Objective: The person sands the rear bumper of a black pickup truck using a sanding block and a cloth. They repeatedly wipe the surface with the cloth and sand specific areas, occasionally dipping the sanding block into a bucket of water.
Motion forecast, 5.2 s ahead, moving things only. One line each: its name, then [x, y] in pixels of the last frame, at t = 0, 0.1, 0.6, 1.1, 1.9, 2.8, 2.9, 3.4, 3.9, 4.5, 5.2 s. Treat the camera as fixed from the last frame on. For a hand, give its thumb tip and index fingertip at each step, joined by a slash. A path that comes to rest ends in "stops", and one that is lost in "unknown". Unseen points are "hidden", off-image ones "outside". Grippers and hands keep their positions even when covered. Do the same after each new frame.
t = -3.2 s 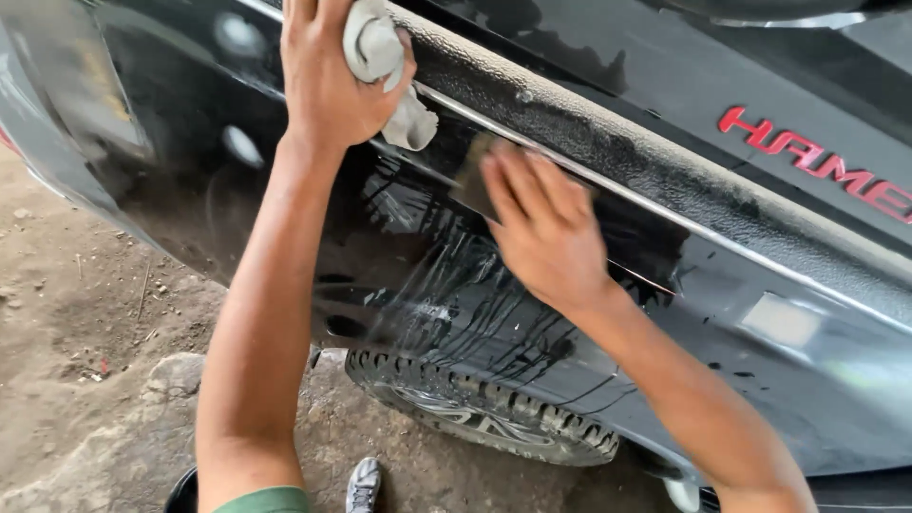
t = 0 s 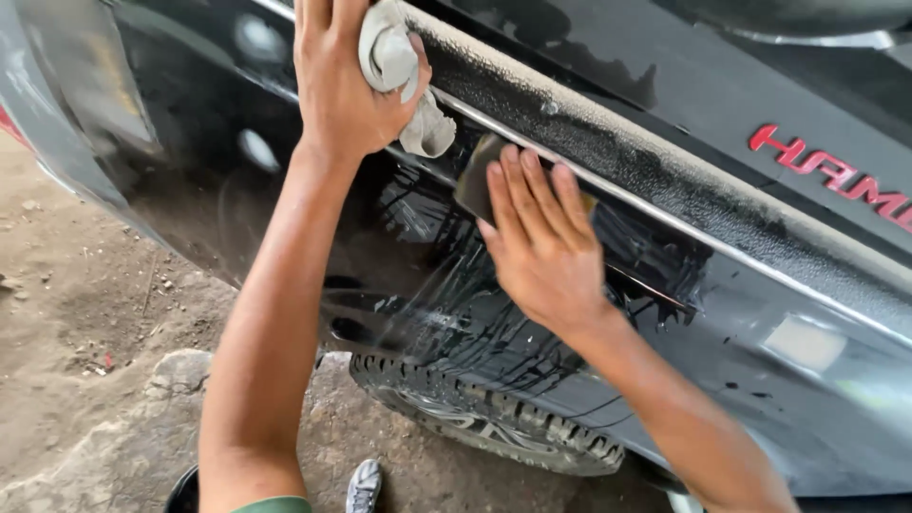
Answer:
light grey cloth: hidden [399, 63] [403, 56] [390, 98] [660, 400] [707, 439] [708, 436] [706, 442] [672, 428] [639, 408] outside
dark grey sandpaper: [502, 182] [562, 221] [621, 242] [671, 279] [701, 431] [734, 464] [737, 465] [728, 465] [697, 455] [676, 460] outside
right hand: [504, 234]/[519, 178] [533, 250]/[547, 195] [579, 270]/[595, 212] [652, 326]/[658, 283] [710, 422]/[691, 408] [750, 454]/[725, 441] [751, 454]/[726, 440] [744, 459]/[728, 447] [715, 449]/[699, 436] [680, 445]/[663, 423] outside

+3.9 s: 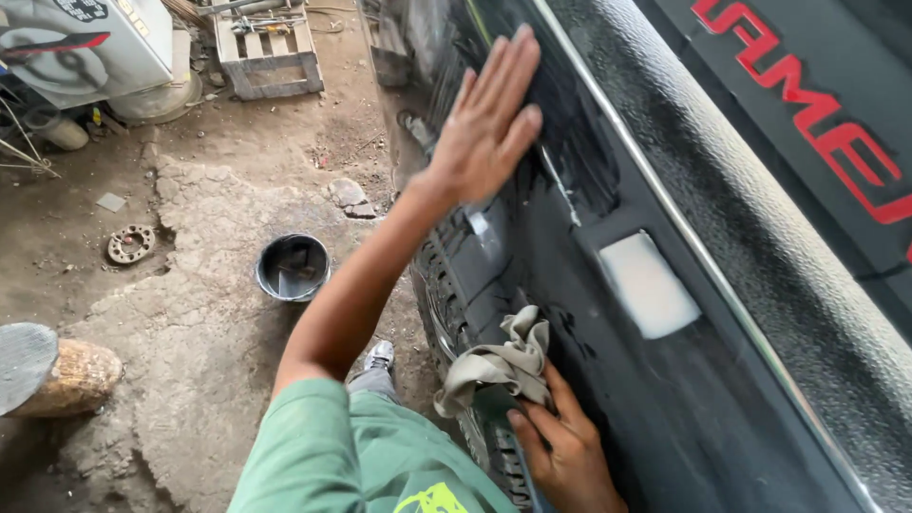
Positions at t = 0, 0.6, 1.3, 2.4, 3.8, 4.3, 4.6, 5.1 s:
light grey cloth: [499, 366] [505, 356] [147, 232] [224, 293] [252, 287] [251, 280] [246, 277] [244, 274]
dark grey sandpaper: [497, 408] [490, 419] [240, 241] [238, 279] [257, 275] [260, 269] [263, 264] [263, 261]
brown wooden sanding block: hidden hidden hidden [288, 264] [284, 261] [254, 263] [254, 256] [254, 253]
yellow sanding pad: hidden hidden hidden [234, 283] [261, 268] [261, 268] [261, 268] hidden
left hand: [537, 116]/[534, 44] [434, 244]/[470, 182] [145, 212]/[169, 205] [231, 282]/[228, 291] [252, 279]/[252, 284] [253, 272]/[256, 274] [250, 276]/[258, 261] [250, 272]/[253, 258]
right hand: [516, 418]/[518, 402] [502, 406]/[513, 390] [245, 224]/[250, 231] [287, 282]/[297, 280] [287, 272]/[300, 265] [262, 278]/[266, 268] [272, 262]/[275, 264] [274, 261]/[273, 264]

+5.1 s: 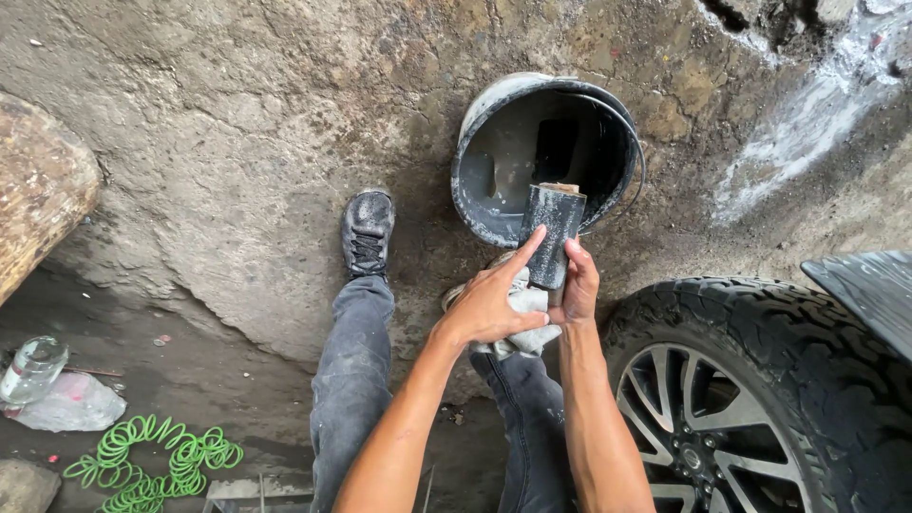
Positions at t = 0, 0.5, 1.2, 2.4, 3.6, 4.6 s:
light grey cloth: [524, 313] [523, 298] outside outside outside outside
dark grey sandpaper: [551, 234] [642, 339] outside outside outside outside
brown wooden sanding block: [553, 231] [557, 138] outside outside outside outside
left hand: [543, 321]/[536, 221] [530, 295]/[504, 227] outside outside outside outside
right hand: [572, 238]/[555, 221] [531, 139]/[560, 124] outside outside outside outside

